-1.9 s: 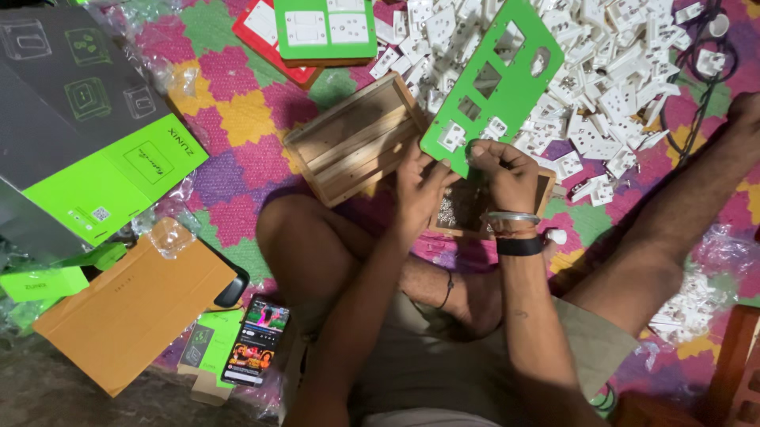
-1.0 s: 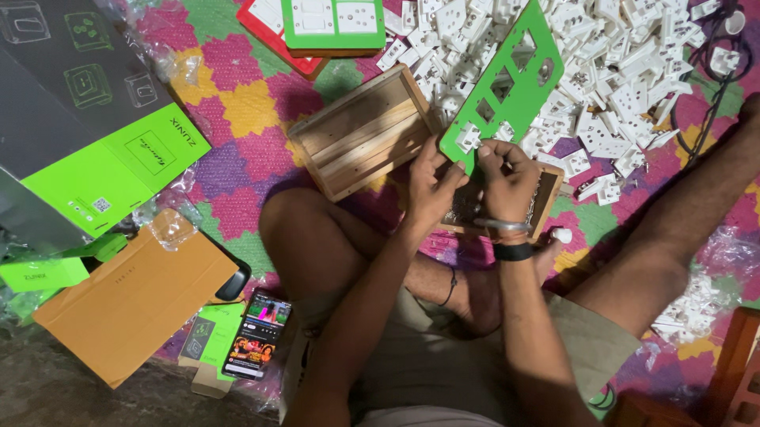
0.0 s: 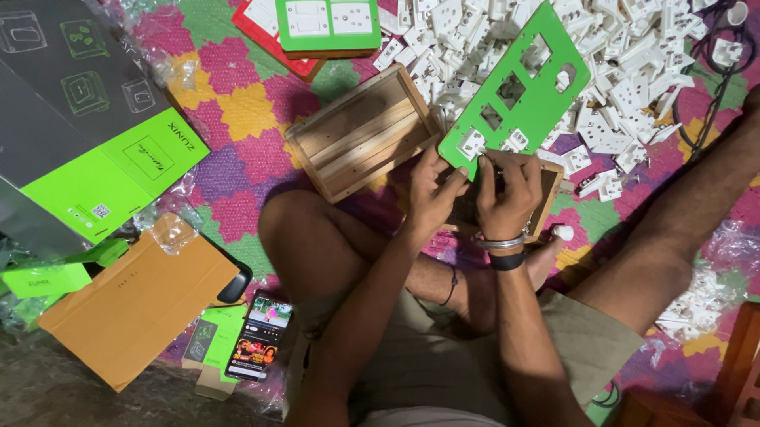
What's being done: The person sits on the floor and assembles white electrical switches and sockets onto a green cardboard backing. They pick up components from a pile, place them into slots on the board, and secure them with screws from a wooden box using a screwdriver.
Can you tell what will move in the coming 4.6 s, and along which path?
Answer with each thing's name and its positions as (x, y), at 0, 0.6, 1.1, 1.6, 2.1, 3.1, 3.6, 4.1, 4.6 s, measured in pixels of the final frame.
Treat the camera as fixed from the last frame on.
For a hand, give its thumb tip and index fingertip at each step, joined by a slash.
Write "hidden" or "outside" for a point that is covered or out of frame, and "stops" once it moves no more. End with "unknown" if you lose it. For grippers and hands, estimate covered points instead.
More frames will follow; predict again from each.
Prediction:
green switchboard panel: (515, 91) (520, 90) (514, 91) (505, 92) (508, 92) (508, 93) (507, 93) (511, 85) (493, 87)
left hand: (465, 167)/(457, 135) (464, 169)/(458, 140) (464, 168)/(456, 136) (462, 165)/(455, 136) (462, 166)/(452, 136) (467, 171)/(458, 137) (465, 168)/(458, 136) (463, 167)/(455, 136) (438, 152)/(436, 128)
right hand: (484, 160)/(492, 155) (483, 161)/(493, 155) (486, 164)/(492, 155) (486, 165)/(488, 157) (482, 172)/(487, 166) (489, 159)/(494, 159) (473, 170)/(493, 163) (485, 167)/(490, 162) (452, 213)/(452, 199)

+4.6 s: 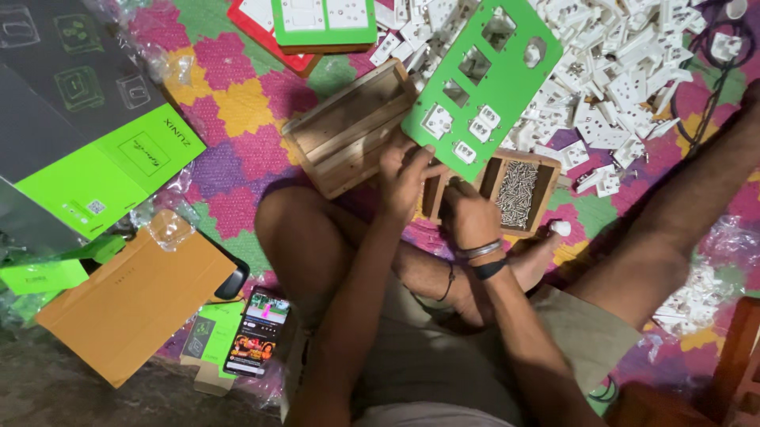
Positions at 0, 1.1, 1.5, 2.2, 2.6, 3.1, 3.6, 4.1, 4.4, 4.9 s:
green switchboard panel: (482, 83) (522, 119) (542, 101) (565, 96) (538, 110) (536, 106) (536, 107) (547, 111) (568, 106) (512, 122)
left hand: (430, 148)/(427, 125) (466, 172)/(470, 142) (467, 167)/(472, 135) (475, 160)/(485, 125) (472, 170)/(479, 141) (473, 169)/(481, 135) (474, 173)/(481, 138) (477, 175)/(484, 138) (475, 177)/(492, 142) (415, 128)/(430, 103)
right hand: (446, 210)/(446, 196) (486, 142)/(488, 138) (494, 136)/(497, 131) (506, 116)/(513, 123) (505, 126)/(517, 133) (493, 142)/(503, 141) (494, 137)/(504, 139) (509, 142)/(522, 148) (542, 137)/(545, 133) (501, 168)/(500, 157)

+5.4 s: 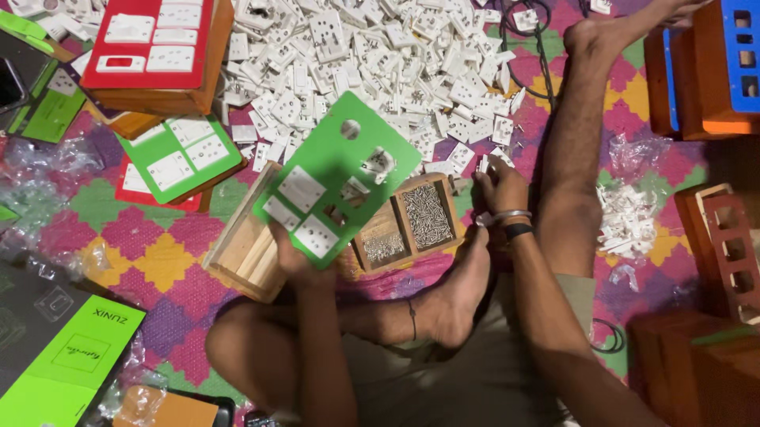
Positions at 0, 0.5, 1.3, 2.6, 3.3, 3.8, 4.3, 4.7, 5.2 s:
green switchboard panel: (338, 178) (354, 178) (350, 178) (334, 188) (348, 190) (345, 191) (335, 182) (356, 179) (339, 191)
white rocker switch: (484, 166) (467, 170) (351, 216) (341, 219) (354, 218) (351, 222) (340, 214) (360, 210) (356, 202)
left hand: (270, 221)/(285, 190) (292, 215)/(300, 193) (293, 223)/(297, 198) (277, 229)/(283, 202) (289, 224)/(306, 205) (283, 232)/(292, 203) (275, 228)/(281, 205) (300, 222)/(315, 201) (293, 210)/(302, 194)
right hand: (472, 169)/(487, 152) (462, 178)/(473, 168) (370, 223)/(374, 213) (411, 219)/(413, 214) (372, 234)/(366, 227) (365, 232)/(379, 241) (383, 222)/(385, 224) (403, 235)/(399, 219) (401, 225)/(407, 225)

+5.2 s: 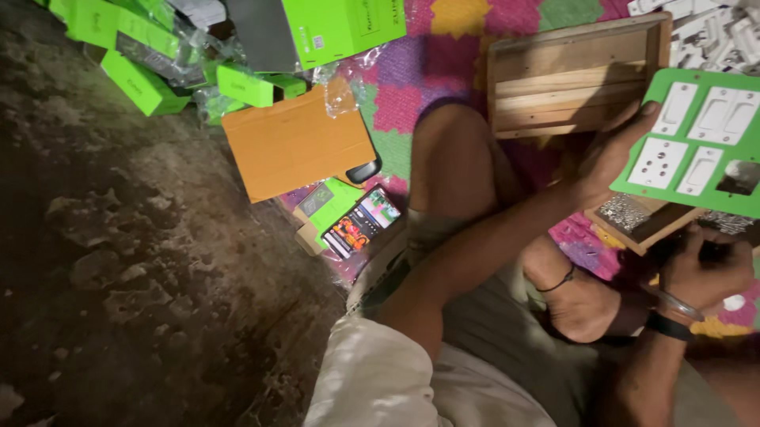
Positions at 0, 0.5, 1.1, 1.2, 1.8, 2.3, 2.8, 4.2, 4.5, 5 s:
green switchboard panel: (712, 145) (747, 160) outside outside outside outside (734, 63) outside outside outside
white rocker switch: (699, 171) (692, 183) (712, 220) (711, 224) outside (718, 135) (667, 78) (726, 136) stops
left hand: (647, 113)/(665, 107) (638, 131)/(667, 123) (687, 163)/(713, 154) (690, 164)/(715, 153) (716, 168)/(710, 120) (725, 244)/outside (625, 131)/(643, 93) (665, 174)/(693, 140) (665, 178)/(694, 147) (668, 177)/(697, 146)
right hand: (696, 235)/(702, 242) (727, 236)/(731, 234) (727, 215)/(733, 215) (729, 211)/(741, 221) outside outside (751, 209)/(751, 207) (758, 160)/(756, 159) (744, 163)/(746, 161) (741, 172)/(757, 173)

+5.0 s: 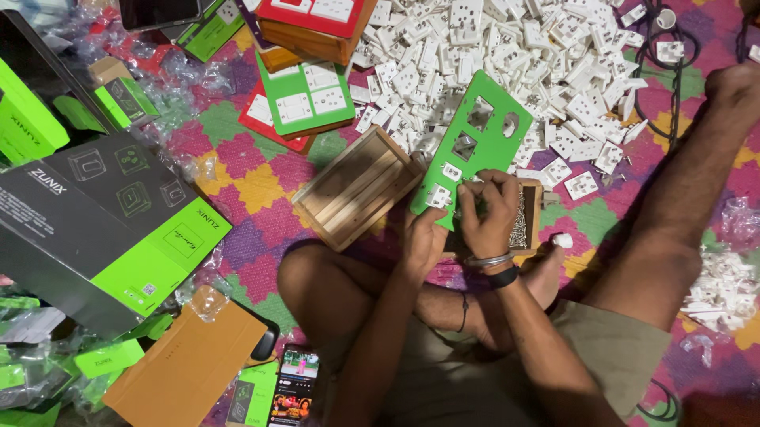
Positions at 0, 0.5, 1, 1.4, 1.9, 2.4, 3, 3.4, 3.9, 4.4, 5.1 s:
green switchboard panel: (473, 147) (472, 144) (467, 141) (413, 135) (432, 141) (447, 142) (482, 153) (482, 154) (484, 158) (492, 159) (506, 155)
white rocker switch: (451, 172) (452, 170) (447, 166) (395, 158) (414, 162) (431, 160) hidden hidden hidden hidden (485, 190)
left hand: (442, 211)/(440, 184) (441, 210)/(440, 184) (440, 206)/(438, 183) (402, 198)/(395, 169) (412, 200)/(404, 172) (424, 201)/(422, 176) (453, 213)/(452, 176) (452, 216)/(452, 174) (451, 218)/(455, 174) (456, 222)/(462, 182) (462, 229)/(479, 195)
right hand: (463, 189)/(470, 185) (456, 198)/(470, 185) (462, 200)/(467, 194) (451, 238)/(461, 232) (452, 238)/(454, 232) (466, 223)/(468, 216) (470, 173)/(467, 166) (474, 176)/(471, 170) (469, 180)/(473, 174) (486, 172)/(499, 167) (528, 177)/(525, 169)

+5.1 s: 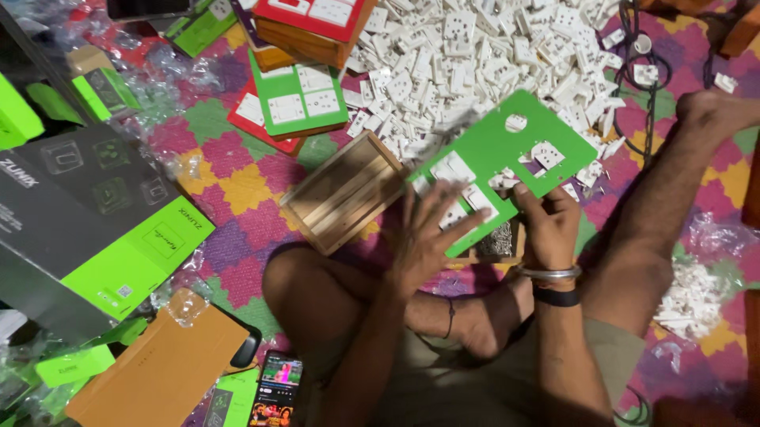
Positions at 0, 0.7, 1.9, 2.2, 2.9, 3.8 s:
green switchboard panel: (501, 168) (456, 162) (467, 179) (439, 163) (452, 175) (455, 177)
white rocker switch: (480, 202) (440, 194) (453, 207) (428, 193) (444, 202) (446, 204)
white five-pin socket: (576, 204) (585, 206) (479, 200) (451, 183) (467, 194) (471, 196)
left hand: (456, 238)/(475, 206) (389, 184)/(407, 165) (402, 195)/(415, 179) (375, 189)/(387, 173) (393, 192)/(406, 175) (395, 196)/(407, 179)
right hand: (522, 191)/(519, 183) (578, 196)/(587, 187) (498, 203)/(510, 195) (487, 250)/(494, 232) (495, 224)/(487, 217) (483, 217)/(484, 227)

